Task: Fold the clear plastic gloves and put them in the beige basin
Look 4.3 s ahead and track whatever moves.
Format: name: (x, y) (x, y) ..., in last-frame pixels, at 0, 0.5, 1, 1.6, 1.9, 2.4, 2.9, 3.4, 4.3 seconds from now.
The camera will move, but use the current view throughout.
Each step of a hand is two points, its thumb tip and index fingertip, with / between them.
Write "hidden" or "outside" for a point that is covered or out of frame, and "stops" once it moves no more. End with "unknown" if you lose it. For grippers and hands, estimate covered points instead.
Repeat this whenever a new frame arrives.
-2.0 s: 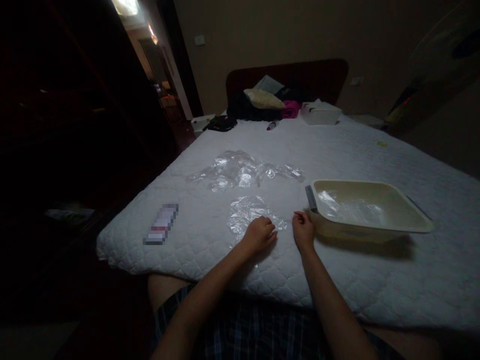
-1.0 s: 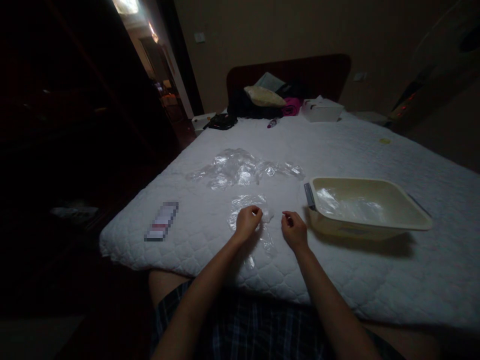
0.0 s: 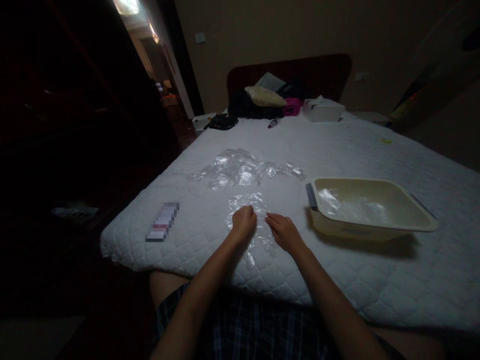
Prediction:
left hand: (253, 212)/(253, 214) (256, 213)/(256, 214) (236, 200)/(237, 201) (230, 205)/(231, 207) (233, 206)/(234, 204) (234, 206)/(234, 205) (233, 206)/(234, 204) (233, 205)/(232, 202) (223, 211)/(222, 214)
right hand: (272, 227)/(264, 219) (275, 226)/(266, 222) (276, 210)/(274, 206) (265, 203)/(265, 203) (265, 204)/(265, 203) (266, 205)/(266, 202) (267, 207)/(266, 204) (272, 205)/(269, 200) (280, 212)/(280, 215)

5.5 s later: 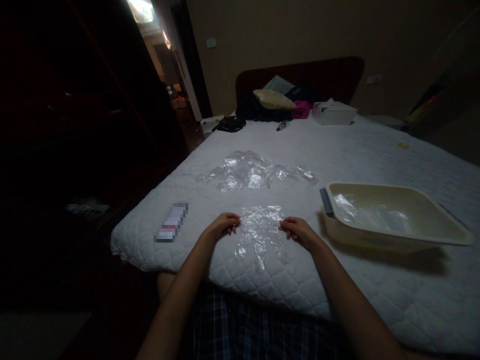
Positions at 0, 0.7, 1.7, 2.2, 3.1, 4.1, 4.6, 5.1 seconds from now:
right hand: (281, 221)/(282, 226) (282, 221)/(283, 223) (281, 224)/(281, 221) (283, 216)/(283, 221) (284, 223)/(283, 220) (283, 220)/(282, 214) (281, 217)/(281, 216) (280, 212)/(281, 210)

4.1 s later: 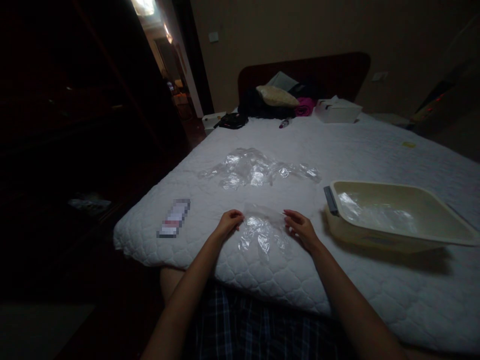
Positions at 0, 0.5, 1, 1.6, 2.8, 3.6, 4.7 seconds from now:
left hand: (244, 217)/(242, 216) (245, 218)/(243, 217) (244, 215)/(240, 215) (244, 215)/(244, 220) (246, 208)/(245, 208) (246, 203)/(244, 207) (246, 220)/(244, 221)
right hand: (286, 217)/(285, 212) (284, 214)/(284, 214) (283, 209)/(284, 208) (284, 211)/(289, 208) (283, 203)/(284, 206) (287, 205)/(287, 208) (289, 227)/(284, 228)

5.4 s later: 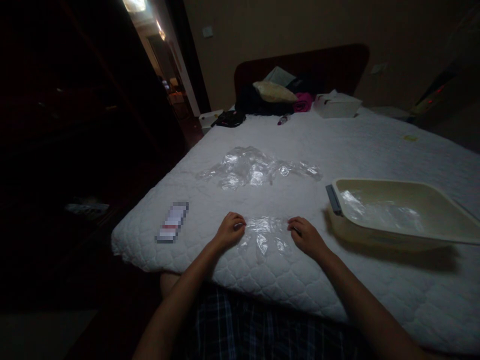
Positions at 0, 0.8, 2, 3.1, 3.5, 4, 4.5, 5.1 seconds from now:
right hand: (294, 231)/(288, 231) (275, 222)/(278, 227) (288, 229)/(290, 231) (289, 230)/(285, 226) (288, 230)/(285, 227) (288, 230)/(286, 229) (288, 229)/(285, 227) (297, 239)/(284, 231)

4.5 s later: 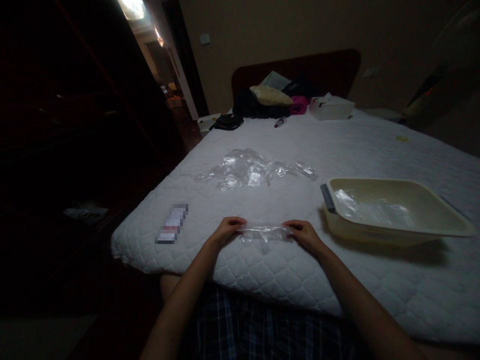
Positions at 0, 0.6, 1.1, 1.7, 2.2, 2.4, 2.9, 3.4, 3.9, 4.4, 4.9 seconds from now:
clear plastic glove: (265, 233) (266, 235) (269, 239) (266, 240) (268, 240) (267, 240) (276, 241) (279, 243) (263, 230) (257, 231) (254, 231)
left hand: (245, 226)/(245, 223) (247, 233)/(247, 225) (247, 235)/(251, 234) (260, 251)/(264, 235) (259, 252)/(262, 233) (257, 251)/(259, 234) (259, 226)/(261, 224) (267, 236)/(269, 235) (260, 223)/(256, 223) (253, 222)/(247, 228) (242, 234)/(246, 227)
right hand: (285, 228)/(282, 226) (294, 238)/(282, 230) (295, 230)/(291, 226) (271, 254)/(272, 232) (278, 247)/(279, 227) (276, 249)/(278, 229) (299, 240)/(300, 227) (304, 239)/(303, 230) (303, 239)/(301, 231) (279, 244)/(273, 235) (270, 239)/(262, 231)

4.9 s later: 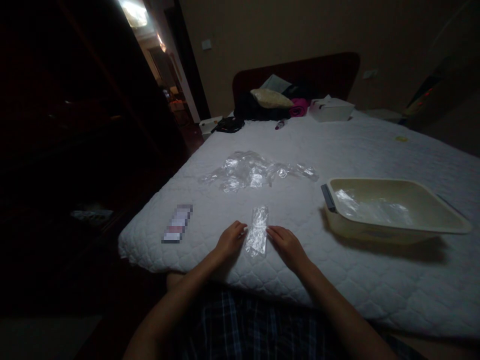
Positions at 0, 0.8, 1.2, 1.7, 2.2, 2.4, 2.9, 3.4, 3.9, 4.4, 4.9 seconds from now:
clear plastic glove: (257, 231) (261, 231) (261, 231) (262, 229) (262, 219) stops
left hand: (245, 234)/(249, 227) (252, 234)/(255, 231) (252, 234)/(256, 230) (253, 232)/(256, 230) (255, 226)/(255, 228) stops
right hand: (273, 239)/(265, 231) (275, 236)/(265, 226) (272, 239)/(265, 233) (272, 236)/(267, 232) (271, 228)/(270, 224) (271, 226)/(271, 222) (271, 225)/(268, 214) (272, 228)/(261, 215) (271, 228)/(262, 218) (272, 230)/(262, 218) (271, 229)/(264, 222)

